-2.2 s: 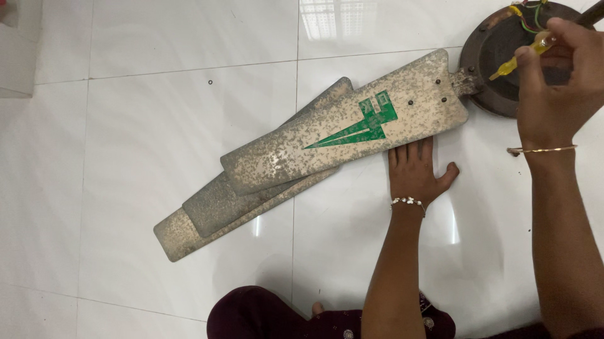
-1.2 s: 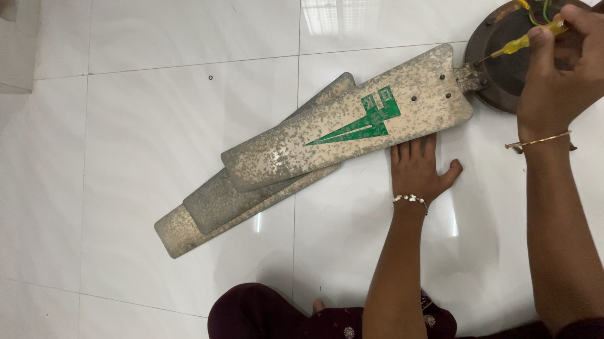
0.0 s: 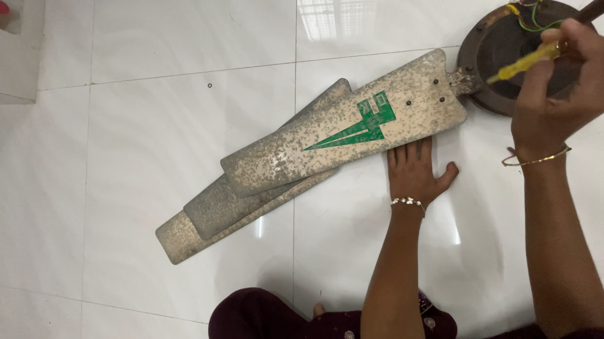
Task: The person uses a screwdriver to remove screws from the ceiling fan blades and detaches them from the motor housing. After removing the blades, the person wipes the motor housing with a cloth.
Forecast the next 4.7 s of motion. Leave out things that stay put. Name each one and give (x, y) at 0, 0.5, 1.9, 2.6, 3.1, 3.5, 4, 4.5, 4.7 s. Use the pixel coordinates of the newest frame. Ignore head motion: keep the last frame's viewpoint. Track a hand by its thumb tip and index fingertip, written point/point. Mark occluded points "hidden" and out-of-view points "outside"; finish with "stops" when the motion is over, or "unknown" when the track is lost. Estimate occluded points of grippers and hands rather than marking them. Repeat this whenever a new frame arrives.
yellow screwdriver: (521, 64) (476, 149) (467, 155) stops
right hand: (540, 63)/(536, 44) (468, 142)/(468, 135) (479, 83)/(481, 85) (477, 87)/(489, 81) (478, 84)/(488, 79) (477, 83)/(488, 78) (479, 86)/(481, 79) stops

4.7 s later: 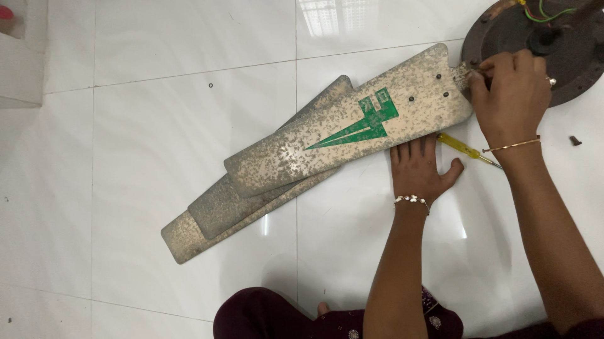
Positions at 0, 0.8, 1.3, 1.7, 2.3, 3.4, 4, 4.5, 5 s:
right hand: (481, 83)/(488, 76) (500, 84)/(499, 81) (523, 145)/(521, 146) (531, 123)/(524, 120) (481, 71)/(481, 68) (484, 70)/(478, 66) (481, 70)/(477, 67) (480, 72)/(479, 68) (484, 73)/(475, 67)

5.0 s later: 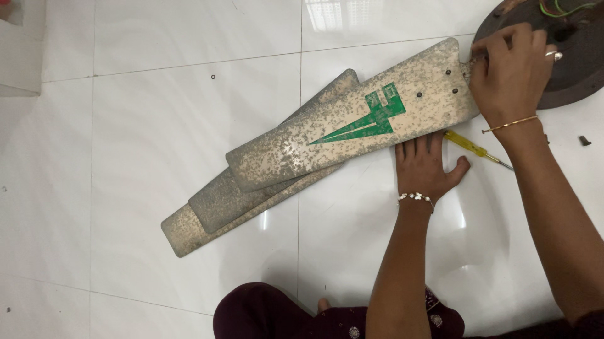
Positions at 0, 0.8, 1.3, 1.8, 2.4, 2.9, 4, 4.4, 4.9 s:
speckled beige fan blade with green logo: (358, 120) (358, 120) (358, 120) (358, 120) (358, 120) (328, 132) (284, 130) (261, 130) (253, 126)
dusty grey fan blade: (231, 199) (231, 199) (231, 199) (231, 199) (231, 199) (231, 199) (258, 187) (249, 185) (248, 180)
speckled beige fan blade: (187, 231) (187, 231) (187, 231) (187, 231) (187, 231) (187, 231) (187, 231) (177, 245) (184, 250)
small dark screw: (481, 57) hidden hidden (535, 124) (543, 131) stops
right hand: (492, 70)/(483, 63) (540, 124)/(542, 118) (528, 150)/(525, 148) (537, 153)/(534, 149) (489, 130)/(501, 116) (433, 126)/(443, 102) (355, 145)/(386, 111) (326, 145)/(354, 104) (353, 144)/(349, 124)

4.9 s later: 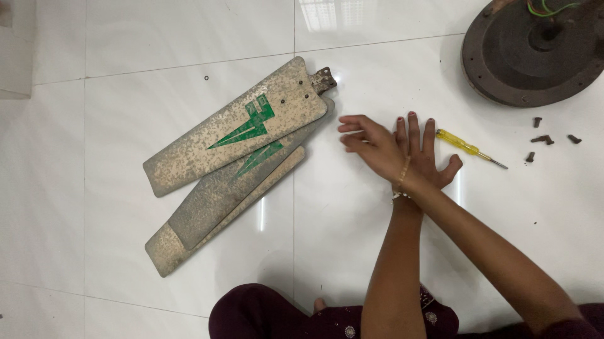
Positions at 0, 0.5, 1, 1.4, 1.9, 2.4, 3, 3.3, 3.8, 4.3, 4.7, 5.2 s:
yellow screwdriver: (470, 149) (470, 149) (470, 149) (470, 149) (470, 149) (480, 142) (533, 118) (575, 111) outside hidden hidden hidden
dark fan motor housing with rod: (535, 47) (535, 47) (535, 47) (535, 47) (535, 47) (535, 47) (535, 47) (535, 47) (535, 47) (535, 47) (534, 44) (506, 78)
crumpled beige-brown cloth: hidden hidden hidden outside (584, 131) (483, 161) (524, 137) (563, 130) (592, 132) (556, 125) (568, 76) (546, 104)
left hand: (457, 157)/(430, 120) (456, 156)/(432, 120) (453, 155)/(431, 118) (453, 156)/(430, 118) (447, 149)/(433, 119) (445, 145)/(432, 118) (447, 147)/(431, 120) (448, 146)/(431, 119) (447, 146)/(430, 120) (448, 144)/(430, 118) (450, 145)/(430, 117) (471, 160)/(433, 110)
right hand: (346, 139)/(343, 119) (548, 137)/(557, 120) (386, 155)/(389, 147) (406, 155)/(413, 149) (558, 135)/(582, 137) (480, 157)/(491, 148) (530, 138)/(540, 131) (566, 136)/(579, 131) (577, 130)/(592, 130) (601, 71)/(589, 81) (567, 2)/(572, 10) (522, 36)/(526, 25)

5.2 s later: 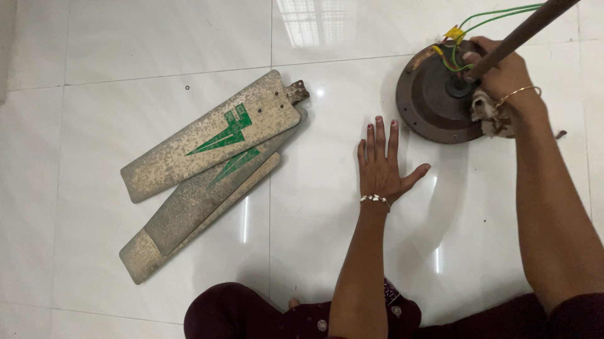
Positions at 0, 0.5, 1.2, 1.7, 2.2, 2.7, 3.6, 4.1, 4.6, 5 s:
dark fan motor housing with rod: (453, 92) (436, 113) (435, 119) (436, 120) (438, 119) (449, 115) (432, 114) (435, 114) (435, 110) (435, 108)
crumpled beige-brown cloth: (492, 115) (479, 132) (470, 189) (452, 134) (461, 125) (495, 112) (516, 13) (525, 22) (515, 31) (517, 23)
left hand: (430, 167)/(393, 122) (430, 168)/(388, 123) (433, 175)/(389, 121) (434, 177)/(391, 124) (436, 173)/(393, 122) (458, 131)/(415, 88) (493, 60)/(482, 63) (499, 60)/(488, 64) stops
right hand: (466, 56)/(471, 45) (440, 81)/(446, 65) (466, 146)/(503, 131) (438, 144)/(451, 116) (464, 131)/(480, 99) (495, 116)/(530, 82) (510, 46)/outside (519, 46)/outside (511, 51)/(557, 1) (508, 44)/(560, 0)

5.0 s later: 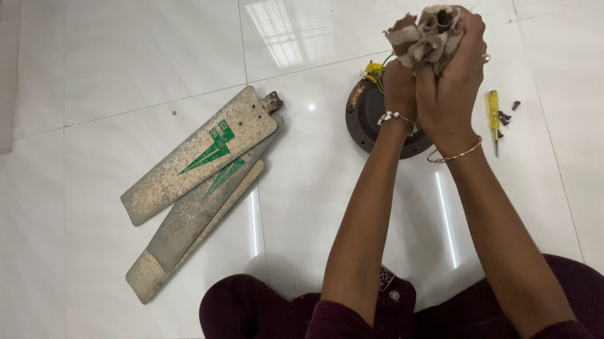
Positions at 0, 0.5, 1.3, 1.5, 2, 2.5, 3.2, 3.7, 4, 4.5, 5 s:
dark fan motor housing with rod: (392, 113) (389, 111) (389, 107) (387, 107) (391, 109) (390, 111) (398, 110) (400, 111) (396, 109) (398, 106) (404, 107)
crumpled beige-brown cloth: (425, 38) (427, 29) (412, 30) (407, 31) (421, 32) (413, 35) (431, 42) (430, 57) (434, 51) (444, 35) (450, 96)
left hand: (437, 61)/(430, 69) (438, 55)/(432, 61) (426, 48)/(421, 37) (422, 48)/(417, 35) (423, 50)/(413, 46) (421, 53)/(413, 58) (439, 67)/(433, 60) (440, 69)/(433, 58) (436, 66)/(431, 65) (434, 76)/(431, 67) (423, 84)/(414, 5)
right hand: (424, 55)/(451, 17) (411, 42)/(449, 9) (397, 41)/(428, 20) (397, 43)/(426, 19) (414, 44)/(437, 13) (407, 49)/(429, 21) (426, 52)/(441, 19) (415, 58)/(436, 37) (419, 48)/(438, 28) (434, 52)/(453, 21) (441, 97)/(467, 73)

